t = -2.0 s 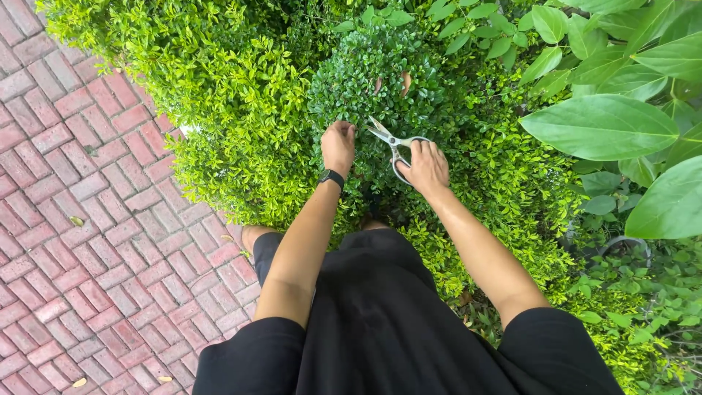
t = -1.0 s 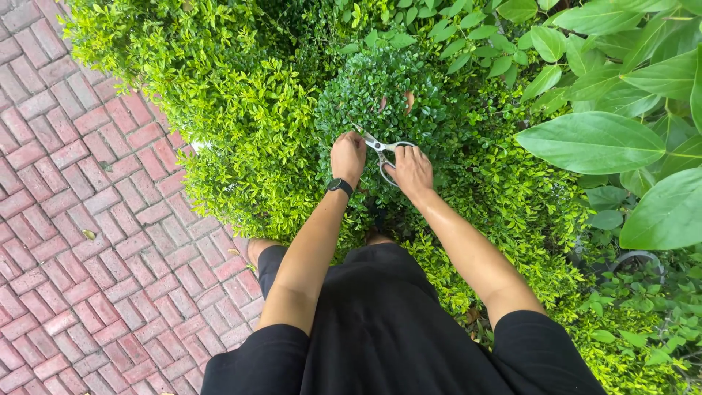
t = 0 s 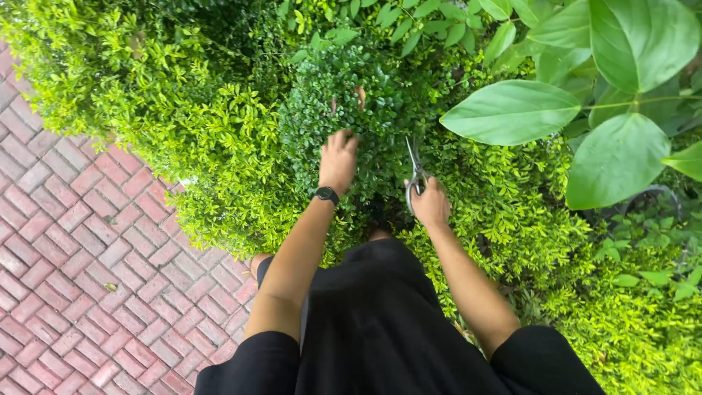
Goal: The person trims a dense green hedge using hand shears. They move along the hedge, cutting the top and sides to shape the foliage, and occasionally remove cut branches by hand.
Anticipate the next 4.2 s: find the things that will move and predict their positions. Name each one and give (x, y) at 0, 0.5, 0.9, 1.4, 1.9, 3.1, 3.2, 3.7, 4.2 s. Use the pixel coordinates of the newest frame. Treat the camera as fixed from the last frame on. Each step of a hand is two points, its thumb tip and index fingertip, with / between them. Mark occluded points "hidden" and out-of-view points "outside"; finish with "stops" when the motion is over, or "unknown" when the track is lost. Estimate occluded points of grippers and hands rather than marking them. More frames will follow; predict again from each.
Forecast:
silver garden scissors: (417, 171) (392, 166) (394, 186) (400, 193) (387, 208) (385, 175) (386, 176) (391, 181) (403, 188)
left hand: (352, 154)/(359, 141) (339, 156)/(344, 136) (338, 158)/(342, 138) (358, 162)/(369, 140) (374, 159)/(394, 142) (370, 158)/(393, 141) (368, 157)/(393, 141) (370, 158)/(389, 145) (370, 159)/(388, 146)
right hand: (407, 181)/(428, 183) (383, 167)/(396, 183) (387, 190)/(405, 198) (395, 199)/(410, 202) (379, 210)/(397, 217) (376, 173)/(385, 190) (378, 173)/(380, 191) (384, 177)/(390, 195) (397, 183)/(406, 204)

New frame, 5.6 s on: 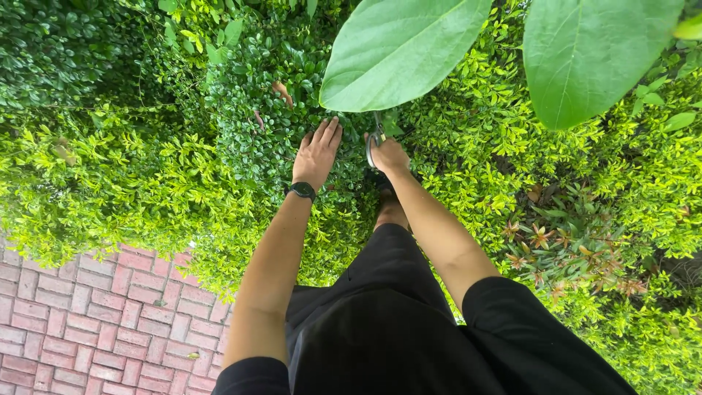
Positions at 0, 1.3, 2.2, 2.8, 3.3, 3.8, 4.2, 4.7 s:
silver garden scissors: (377, 134) (373, 118) (375, 73) (368, 85) (380, 95) (407, 133) (390, 138) hidden
right hand: (366, 132)/(386, 147) (363, 116)/(383, 133) (365, 75)/(383, 90) (358, 89)/(377, 106) (371, 103)/(387, 112) (408, 120)/(414, 120) (378, 137)/(388, 152) (384, 81)/(387, 86)

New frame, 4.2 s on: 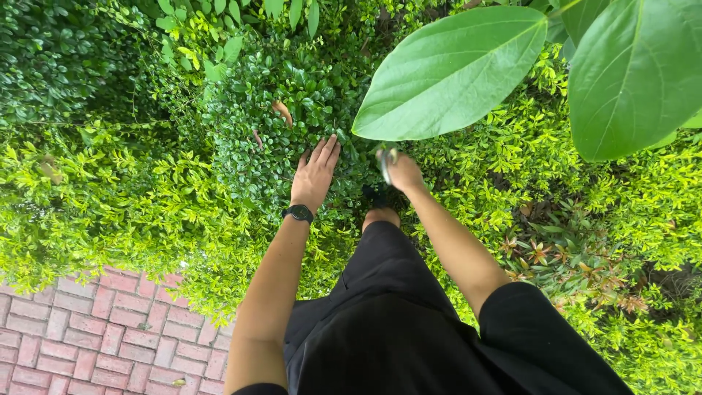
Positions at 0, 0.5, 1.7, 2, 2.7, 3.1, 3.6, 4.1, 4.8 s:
silver garden scissors: (386, 158) hidden (357, 193) (356, 192) (343, 294) (249, 310) (269, 341) (252, 360) (274, 312)
left hand: (323, 169)/(336, 141) (324, 169)/(336, 142) (291, 183)/(282, 146) (283, 184)/(273, 144) (155, 284)/(157, 259) (223, 317)/(227, 297) (267, 325)/(272, 314) (255, 352)/(258, 340) (254, 293)/(260, 283)
right hand: (374, 158)/(384, 171) (380, 103)/(383, 107) (346, 192)/(360, 210) (348, 183)/(358, 206) (331, 299)/(345, 303) (236, 322)/(256, 327) (261, 355)/(273, 345) (251, 375)/(254, 365) (269, 326)/(272, 320)

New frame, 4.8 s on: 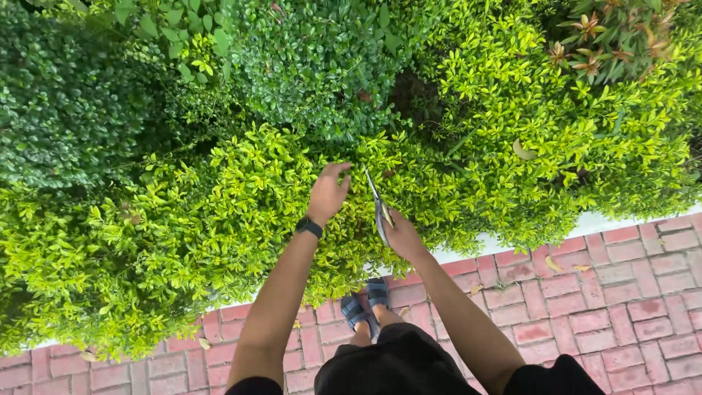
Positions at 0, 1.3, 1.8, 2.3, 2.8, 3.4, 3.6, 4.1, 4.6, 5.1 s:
silver garden scissors: (378, 204) (412, 123) (381, 83) (384, 86) (383, 84) (388, 78) (386, 77) (406, 96) (389, 99) (395, 116)
left hand: (348, 177)/(348, 163) (332, 48)/(315, 11) (329, 55)/(320, 21) (332, 56)/(322, 21) (332, 59)/(322, 22) stops
right hand: (382, 218)/(383, 218) (408, 126)/(408, 143) (384, 69)/(367, 94) (384, 77)/(376, 100) (381, 76)/(379, 95) (392, 63)/(377, 92) (385, 63)/(379, 83) (405, 88)/(408, 115) (386, 93)/(391, 110) (389, 114)/(397, 128)

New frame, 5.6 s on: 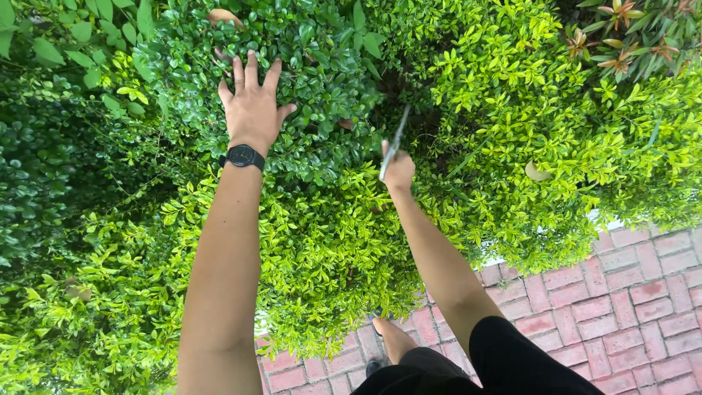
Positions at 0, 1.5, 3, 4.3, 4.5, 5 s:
silver garden scissors: (393, 148) (374, 159) (391, 255) (404, 385) (432, 387) (593, 367)
left hand: (293, 110)/(276, 60) (295, 115)/(279, 63) (295, 139)/(273, 98) (407, 392)/(421, 371) outside/(442, 371) (600, 377)/(595, 354)
right hand: (380, 145)/(383, 166) (369, 144)/(367, 171) (385, 262)/(394, 271) outside outside outside/(600, 389)

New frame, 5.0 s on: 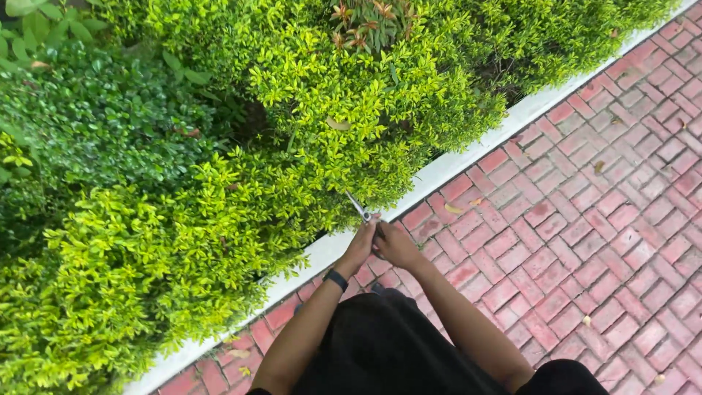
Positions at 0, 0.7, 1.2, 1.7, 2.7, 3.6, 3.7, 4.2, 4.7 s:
silver garden scissors: (367, 218) (397, 150) (392, 134) (416, 129) (386, 131) (387, 112) (386, 112) (401, 113) (388, 106)
left hand: (371, 221)/(380, 215) (399, 153)/(403, 148) (399, 134)/(399, 142) (395, 155)/(392, 156) (382, 134)/(372, 132) (386, 122)/(376, 108) (385, 122)/(375, 108) (382, 131)/(375, 124) (383, 143)/(380, 134)
right hand: (376, 238)/(377, 231) (399, 168)/(408, 166) (401, 144)/(405, 137) (426, 140)/(429, 121) (399, 137)/(396, 123) (394, 121)/(398, 105) (394, 122)/(397, 106) (407, 123)/(413, 114) (392, 112)/(399, 113)

